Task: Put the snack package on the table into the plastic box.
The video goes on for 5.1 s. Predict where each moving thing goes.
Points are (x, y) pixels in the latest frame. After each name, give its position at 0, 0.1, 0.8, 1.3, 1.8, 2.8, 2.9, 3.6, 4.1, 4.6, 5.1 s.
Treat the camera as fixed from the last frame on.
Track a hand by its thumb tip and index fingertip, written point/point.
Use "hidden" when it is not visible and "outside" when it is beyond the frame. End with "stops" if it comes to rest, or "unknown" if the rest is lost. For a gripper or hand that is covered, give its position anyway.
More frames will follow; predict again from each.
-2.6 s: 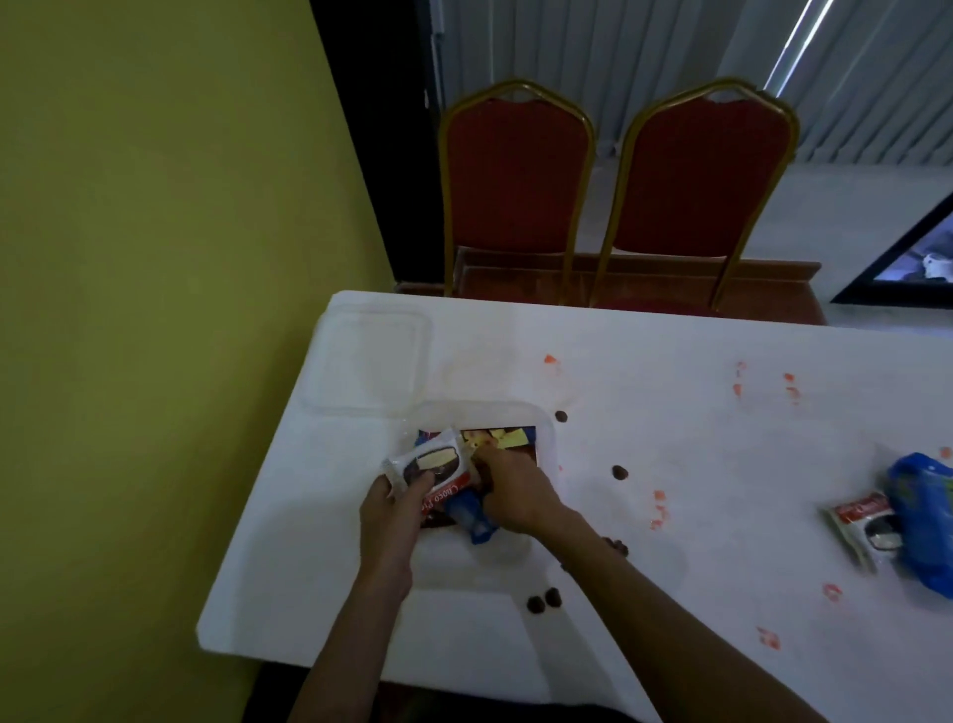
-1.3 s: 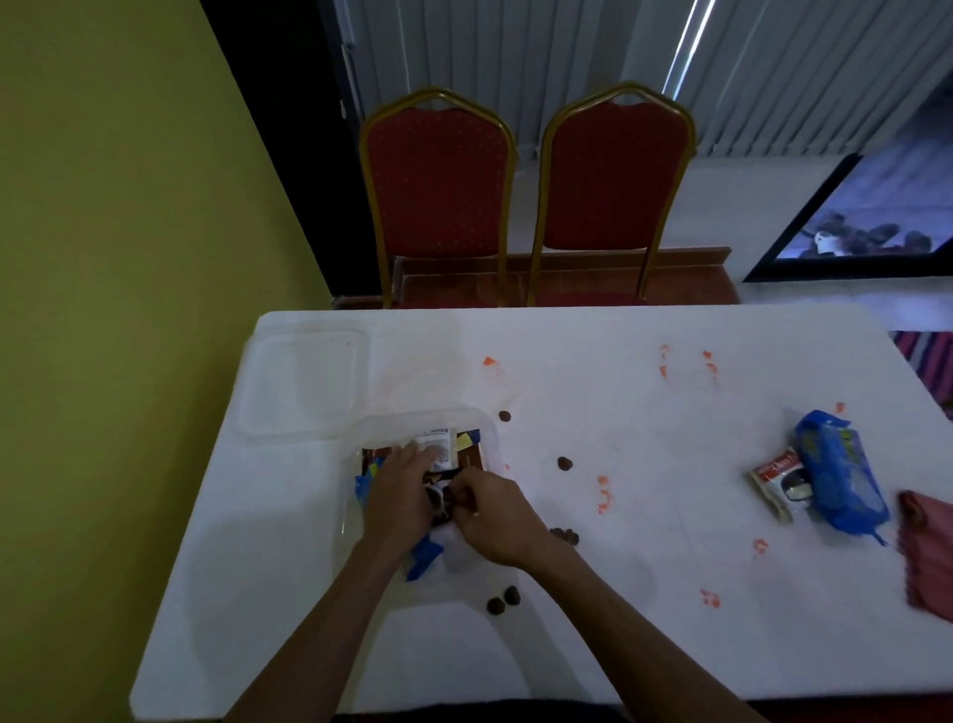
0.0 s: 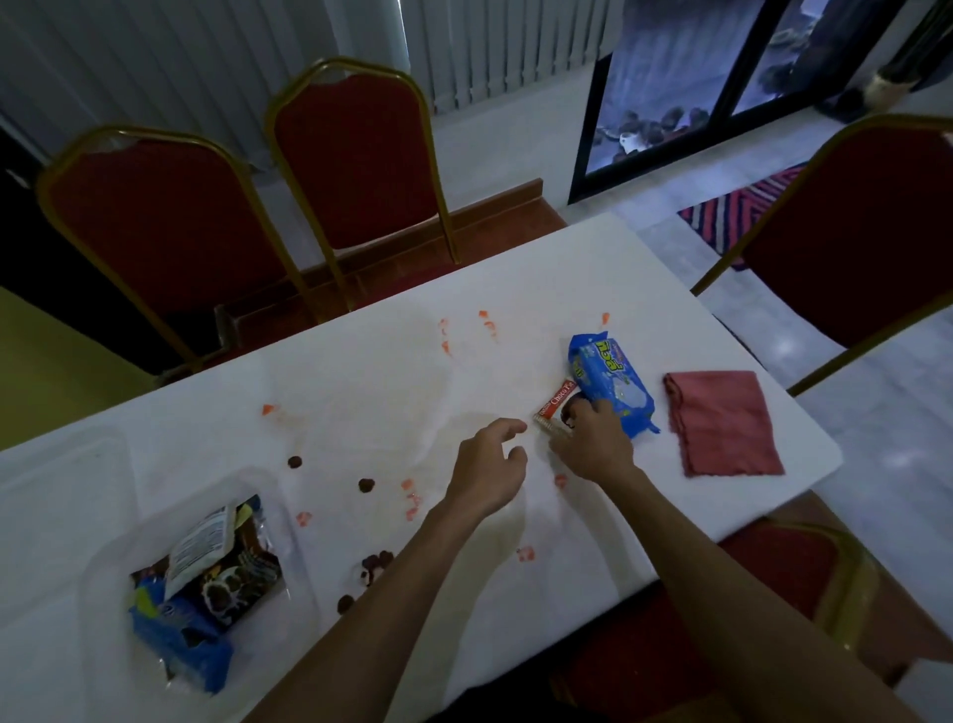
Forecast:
white and red Choco Pie packet: (560, 408) (560, 407) (570, 399) (480, 432) (478, 436) (159, 610) (148, 624) (130, 668) (117, 700) stops
large blue snack package: (612, 383) (612, 383) (612, 383) (612, 383) (605, 378) (185, 594) (175, 613) (164, 622) (96, 700) stops
clear plastic box: (201, 604) (201, 604) (201, 604) (201, 604) (201, 604) (201, 604) (201, 604) (201, 604) (200, 616) (128, 668) (116, 675)
left hand: (520, 446)/(525, 422) (514, 451)/(520, 429) (517, 455)/(523, 438) (484, 441)/(498, 442) (476, 448)/(484, 440) (152, 614)/(167, 637) (144, 631)/(148, 643) (180, 639)/(119, 603) (96, 639)/(62, 618) (10, 681)/outside (11, 589)/(36, 608)
right hand: (551, 435)/(570, 412) (560, 425)/(569, 411) (575, 407)/(586, 400) (529, 436)/(527, 412) (609, 410)/(622, 364) (172, 617)/(206, 550) (175, 658)/(203, 571) (207, 657)/(203, 605) (260, 601)/(281, 555) (209, 628)/(218, 598) (203, 633)/(219, 609)

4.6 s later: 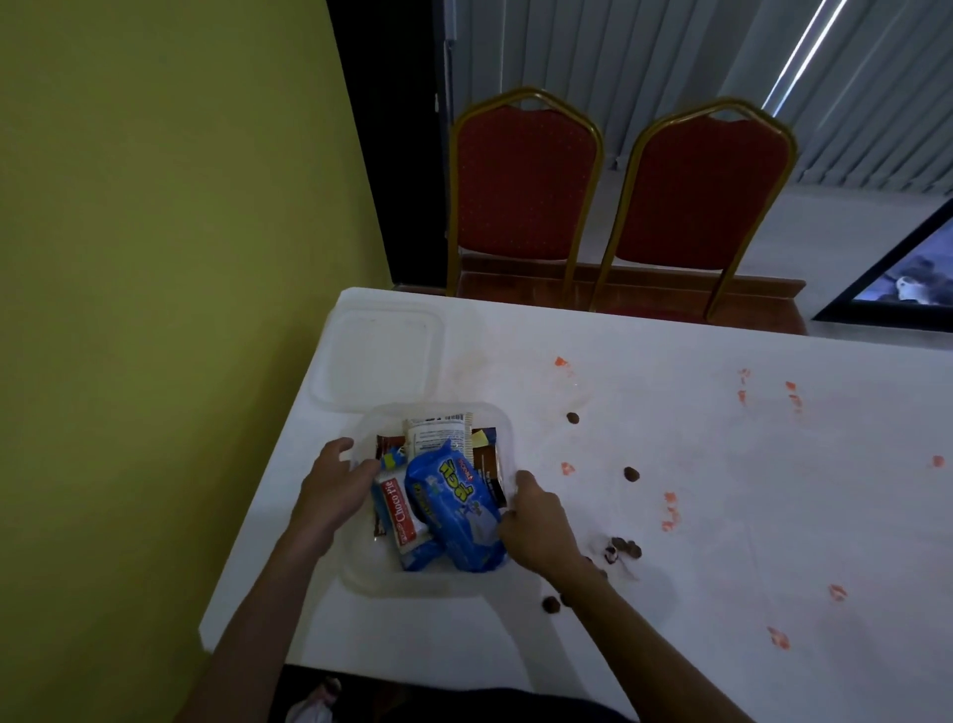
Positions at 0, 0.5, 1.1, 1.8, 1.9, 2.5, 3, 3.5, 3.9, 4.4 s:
clear plastic lid: (378, 356) (378, 356) (359, 353) (417, 417) (419, 434) (423, 490) (427, 494) (426, 491) (428, 490) (430, 483)
left hand: (379, 458)/(353, 439) (376, 391)/(372, 414) (339, 404)/(343, 410) (344, 448)/(345, 426) (346, 455)/(347, 439) (317, 489)/(330, 475) (351, 481)/(351, 480) (356, 475)/(351, 487) (362, 465)/(341, 454) (394, 442)/(362, 415)
right hand: (499, 511)/(508, 492) (490, 512)/(500, 501) (484, 510)/(496, 499) (548, 380)/(525, 397) (532, 383)/(516, 407) (492, 493)/(508, 483) (485, 497)/(506, 481) (476, 477)/(495, 479) (473, 460)/(505, 430) (440, 459)/(468, 410)

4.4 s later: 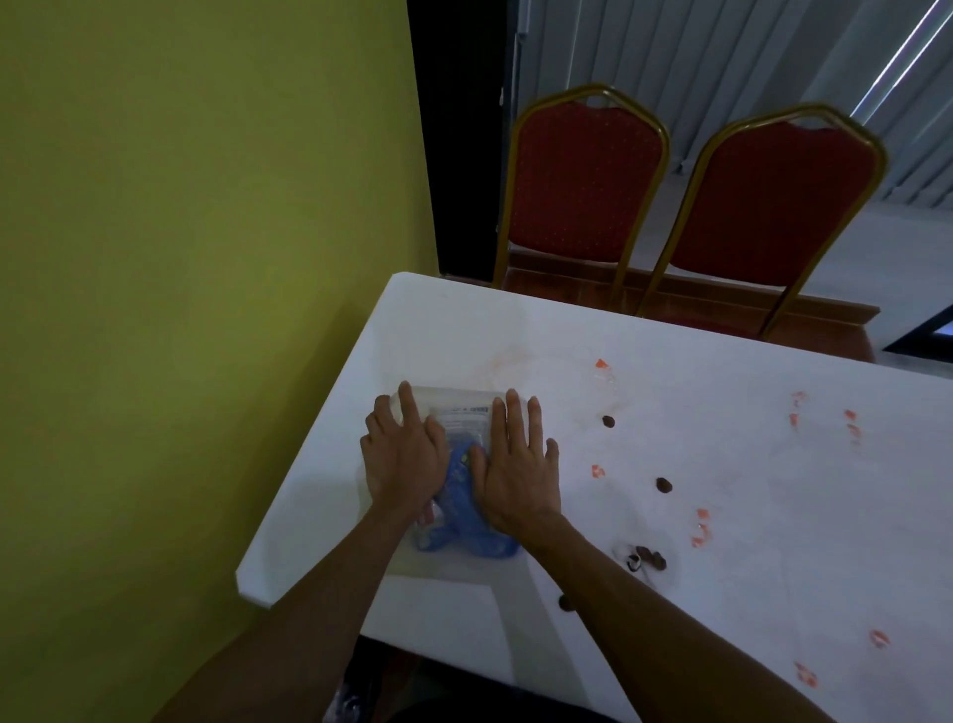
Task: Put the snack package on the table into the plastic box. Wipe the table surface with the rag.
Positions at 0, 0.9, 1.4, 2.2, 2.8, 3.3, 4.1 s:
clear plastic box: (459, 484) (446, 397) (433, 345) (420, 340) stops
clear plastic lid: (459, 468) (448, 387) (433, 335) (421, 332) stops
left hand: (430, 424)/(402, 394) (386, 399)/(372, 414) (378, 356)/(350, 341) (481, 437)/(482, 432) (800, 599)/(799, 572) (879, 664)/(874, 633) (772, 654)/(776, 605)
right hand: (473, 445)/(504, 401) (500, 417)/(514, 440) (470, 382)/(486, 377) (538, 430)/(554, 418) (841, 604)/(830, 581) outside outside

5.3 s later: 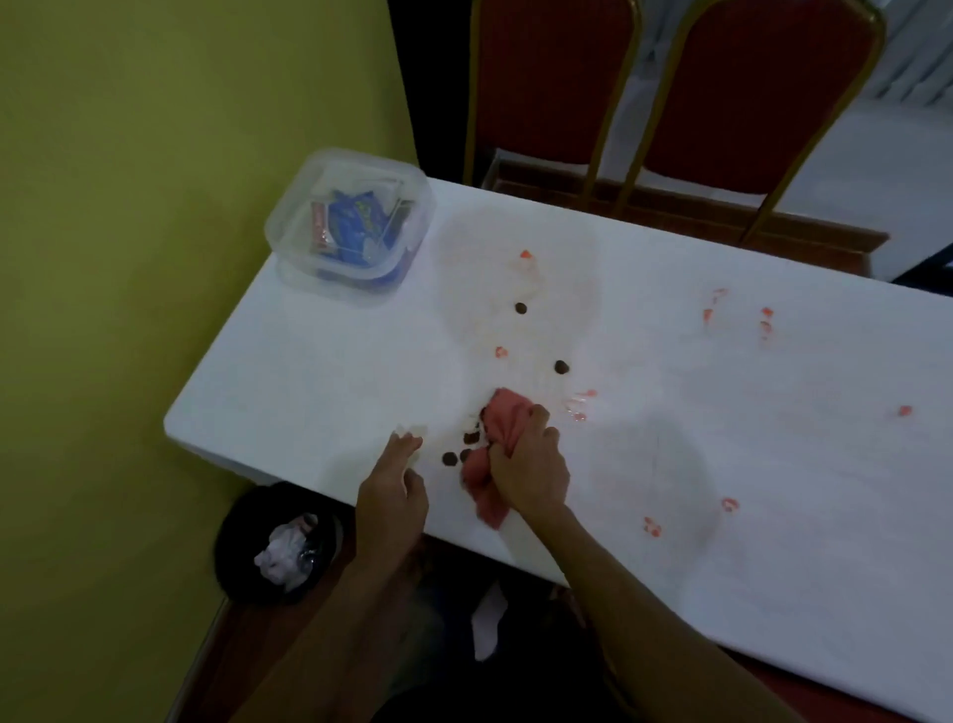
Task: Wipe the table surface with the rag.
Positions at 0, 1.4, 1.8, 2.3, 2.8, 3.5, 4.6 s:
red rag: (496, 447) (541, 318) (509, 288) (466, 324) (458, 389) (411, 394) (405, 464)
brown snack crumbs: (468, 441) (387, 432) stops
left hand: (404, 476)/(416, 439) (460, 395)/(447, 367) (461, 383)/(446, 360) (440, 399)/(434, 364) (329, 439)/(305, 413) stops
right hand: (503, 441)/(531, 419) (547, 302)/(562, 286) (513, 264)/(516, 244) (465, 294)/(465, 279) (465, 374)/(470, 348) (410, 375)/(423, 352) (395, 449)/(428, 430)

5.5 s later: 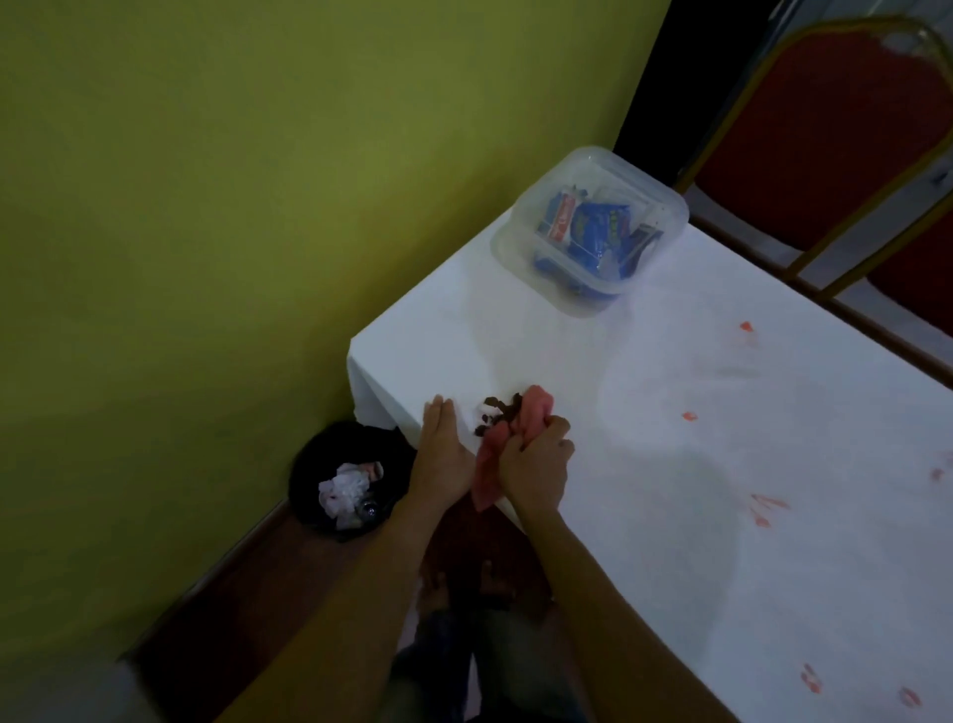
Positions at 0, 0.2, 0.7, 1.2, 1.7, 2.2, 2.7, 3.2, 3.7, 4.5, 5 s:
red rag: (509, 440) (490, 414) (558, 449) (578, 448) (578, 448) (578, 448) (578, 448) (578, 448) (578, 448) (578, 448) (553, 434)
black trash bin: (350, 480) (350, 480) (350, 480) (350, 480) (350, 480) (350, 480) (350, 480) (338, 480) (267, 546) (296, 477) (339, 489)
brown snack crumbs: (499, 413) (477, 391) (469, 386) stops
left hand: (455, 440)/(440, 396) (456, 447)/(430, 410) (433, 468)/(425, 429) (413, 494)/(394, 462) (290, 521)/(292, 504) (304, 522)/(320, 521) (343, 526)/(343, 523) (345, 531)/(351, 536) (280, 614)/(281, 616) (302, 564)/(303, 554) (341, 572)/(336, 560)
right hand: (523, 432)/(547, 425) (499, 407)/(521, 400) (569, 438)/(589, 430) (482, 434)/(477, 434) (316, 499)/(306, 505) (317, 510)/(318, 519) (382, 499)/(400, 496) (386, 493)/(389, 494) (344, 560)/(348, 557) (471, 423)/(469, 412) (522, 431)/(553, 409)

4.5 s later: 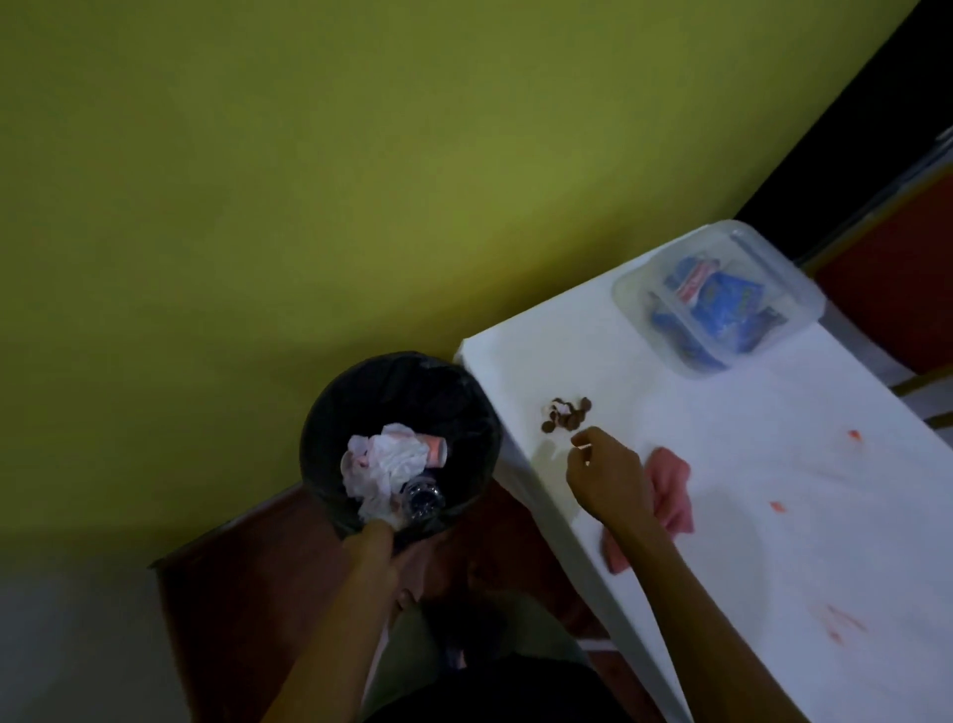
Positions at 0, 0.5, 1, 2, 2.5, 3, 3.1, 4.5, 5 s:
red rag: (661, 499) (637, 482) (637, 456) (564, 423) (488, 460) (567, 373) (590, 404) (590, 404) hidden
black trash bin: (401, 449) (433, 472) (430, 474) (448, 480) (433, 477) (388, 492) (384, 495) (372, 478) (388, 472)
left hand: (387, 528)/(392, 520) (419, 548)/(414, 535) (406, 547)/(400, 543) (414, 548)/(420, 549) (405, 544)/(405, 540) (358, 576)/(363, 557) (353, 585)/(357, 561) (340, 529)/(331, 510) (356, 497)/(363, 495)
right hand: (578, 448)/(573, 438) (616, 471)/(649, 459) (630, 459)/(651, 451) (562, 417)/(547, 395) (491, 456)/(474, 431) (543, 398)/(542, 376) (500, 415)/(498, 386) (422, 478)/(421, 443) (424, 477)/(425, 458)

